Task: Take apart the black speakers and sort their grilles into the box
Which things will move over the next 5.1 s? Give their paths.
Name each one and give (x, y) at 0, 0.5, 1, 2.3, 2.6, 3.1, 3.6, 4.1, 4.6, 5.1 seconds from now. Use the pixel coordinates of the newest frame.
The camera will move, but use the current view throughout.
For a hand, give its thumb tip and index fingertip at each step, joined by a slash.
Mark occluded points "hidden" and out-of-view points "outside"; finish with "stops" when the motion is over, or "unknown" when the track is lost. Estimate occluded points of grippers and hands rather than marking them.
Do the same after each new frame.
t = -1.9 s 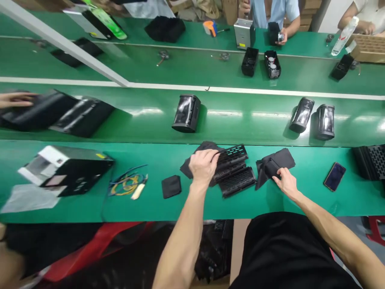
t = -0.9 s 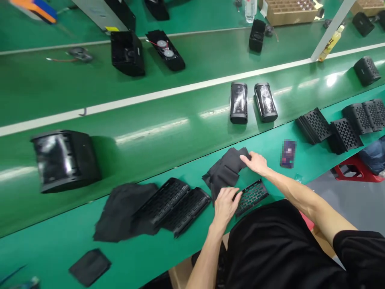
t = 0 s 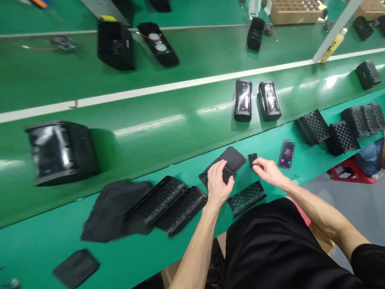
black speaker body: (269, 100) (269, 100) (269, 100) (269, 100) (269, 100) (269, 100) (269, 100) (269, 100) (269, 100) (283, 88)
black perforated grille: (247, 198) (247, 198) (249, 202) (256, 204) (257, 199) (258, 197) (257, 196) (255, 189) (251, 177) (222, 162)
black mesh cloth piece: (253, 160) (251, 194) (250, 197) (261, 201) (262, 197) (262, 197) (261, 196) (260, 193) (253, 192) (221, 187)
left hand: (230, 175)/(228, 160) (240, 196)/(240, 196) (233, 198)/(234, 197) (240, 209)/(239, 190) (241, 204)/(240, 186) (240, 200)/(240, 185) (240, 203)/(240, 184) (239, 201)/(240, 183) (242, 167)/(259, 177) (206, 174)/(234, 171)
right hand: (254, 166)/(251, 167) (263, 188)/(262, 191) (261, 183)/(258, 181) (279, 188)/(276, 179) (280, 183)/(276, 177) (280, 182)/(279, 179) (278, 181)/(278, 180) (277, 178)/(276, 177) (268, 166)/(267, 170) (277, 99)/(281, 90)

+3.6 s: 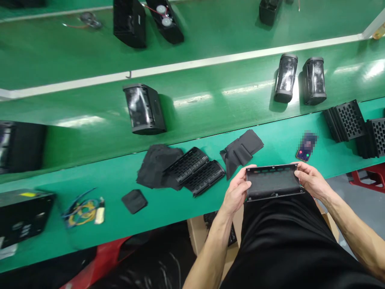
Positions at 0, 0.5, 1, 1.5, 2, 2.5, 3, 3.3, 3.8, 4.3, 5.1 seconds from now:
black speaker body: (314, 80) (314, 80) (314, 80) (318, 72) (321, 105) (282, 138) (287, 139) (281, 137) (247, 167) (244, 166) (253, 164)
black perforated grille: (274, 182) (273, 177) (269, 168) (242, 145) (233, 159) (228, 195) (214, 198) (212, 194) (221, 187) (236, 175) (250, 182)
black mesh cloth piece: (274, 182) (273, 179) (266, 176) (238, 165) (232, 168) (230, 185) (224, 184) (223, 181) hidden hidden hidden
left hand: (253, 184)/(255, 167) (253, 182)/(255, 166) (259, 150)/(274, 163) (225, 151)/(251, 153) (214, 157)/(247, 156) (207, 180)/(238, 162) (197, 180)/(235, 164) (194, 183)/(232, 159) (206, 189)/(234, 158) (212, 183)/(235, 149) (209, 192)/(196, 138)
right hand: (293, 172)/(293, 171) (293, 169)/(292, 167) (286, 154)/(283, 159) (307, 83)/(314, 73) (330, 113)/(333, 96) (274, 146)/(273, 121) (276, 152)/(286, 136) (285, 138)/(283, 128) (236, 176)/(247, 128) (233, 171)/(239, 128) (279, 191)/(286, 148)

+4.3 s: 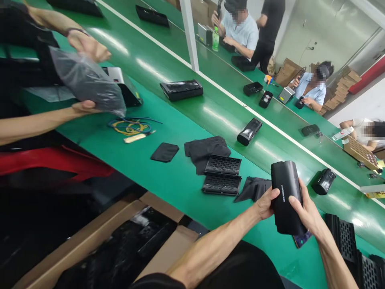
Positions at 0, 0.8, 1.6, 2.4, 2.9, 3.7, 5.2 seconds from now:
black speaker body: (288, 197) (303, 198) (302, 207) (295, 218) (292, 212) (320, 170) (320, 170)
black perforated grille: (274, 201) (294, 209) hidden (293, 227) (294, 209) (323, 171) (323, 171)
black perforated grille: (223, 166) (223, 166) (223, 166) (223, 166) (223, 166) (223, 166) (243, 215)
left hand: (278, 190)/(288, 184) (279, 192)/(288, 165) (274, 201)/(277, 188) (271, 210)/(269, 195) (273, 193)/(267, 193) (235, 202)/(229, 210) (235, 209)/(232, 210)
right hand: (290, 193)/(297, 176) (306, 231)/(310, 210) (288, 228)/(305, 200) (298, 245)/(300, 231) (293, 236)/(291, 229) (291, 188)/(291, 194) (273, 200)/(271, 203)

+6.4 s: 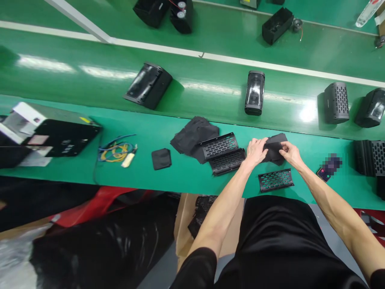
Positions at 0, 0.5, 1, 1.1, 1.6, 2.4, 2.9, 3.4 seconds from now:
black perforated grille: (276, 180) (276, 180) (274, 181) (276, 182) (288, 179) (298, 184) (301, 183) (304, 180)
black mesh cloth piece: (274, 148) (278, 171) (275, 179) (276, 179) (289, 179) (300, 184) (303, 183) (307, 179)
left hand: (266, 151)/(268, 140) (265, 168)/(265, 167) (262, 177)/(261, 170) (262, 175)/(261, 175) (274, 174)/(268, 165) (281, 181)/(277, 168) (283, 181)/(280, 167) (286, 178)/(283, 165)
right hand: (280, 151)/(278, 147) (290, 163)/(289, 165) (289, 172)/(290, 168) (288, 171)/(289, 170) (309, 174)/(306, 171) (319, 178)/(316, 176) (323, 177)/(320, 174) (328, 174)/(323, 172)

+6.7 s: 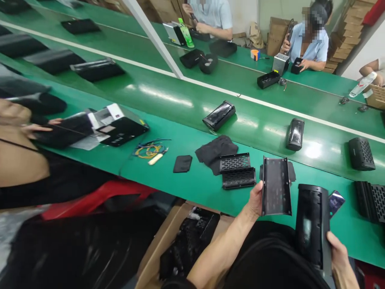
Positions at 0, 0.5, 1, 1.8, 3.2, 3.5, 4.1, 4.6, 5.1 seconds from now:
black speaker body: (313, 229) (321, 205) (301, 199) (310, 182) (312, 205) (309, 206) (349, 140) (338, 146) (338, 146)
black perforated grille: (276, 186) (290, 200) (266, 205) (307, 193) (313, 213) (310, 209) (350, 142) (350, 145) (349, 149)
left hand: (261, 181)/(282, 183) (290, 202)/(300, 190) (296, 204)/(305, 179) (284, 167)/(284, 155) (280, 199)/(280, 181) (285, 193)/(282, 186) (275, 176)/(270, 181) (230, 171)/(228, 170) (233, 152)/(233, 149)
right hand: (325, 230)/(313, 226) (320, 210)/(336, 175) (305, 202)/(320, 169) (316, 204)/(334, 185) (315, 234)/(321, 216) (318, 224)/(316, 212) (352, 169)/(337, 168) (330, 174)/(332, 176) (282, 184)/(284, 188)

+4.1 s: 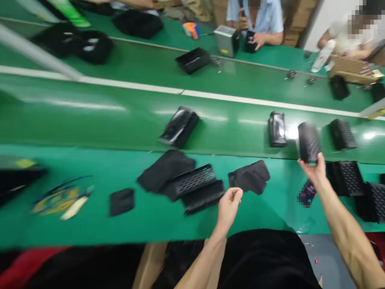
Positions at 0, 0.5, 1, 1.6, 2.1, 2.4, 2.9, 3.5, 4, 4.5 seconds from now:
black speaker body: (309, 142) (297, 153) stops
black perforated grille: (310, 144) (310, 148) (310, 153) stops
black perforated grille: (194, 180) (194, 180) (198, 178) (197, 162) (261, 216) (265, 214) (268, 214) (263, 215) stops
black mesh cloth piece: hidden (253, 183) (253, 180) (277, 171) (277, 202) (267, 208) (268, 214) (262, 216) stops
left hand: (243, 189)/(241, 193) (191, 195)/(190, 193) (191, 169)/(191, 165) (186, 161)/(188, 157) (267, 201)/(268, 202) (263, 203)/(265, 204) (257, 197)/(260, 198) (244, 209)/(247, 196) (242, 209)/(247, 197) (245, 210)/(248, 196)
right hand: (322, 159)/(309, 157) (305, 164)/(308, 164) (258, 189)/(262, 191) (287, 168)/(288, 172) (286, 197)/(287, 201) (282, 204)/(283, 210) (280, 206)/(281, 205) (282, 210)/(286, 216) (284, 213)/(288, 218) (285, 210)/(290, 218)

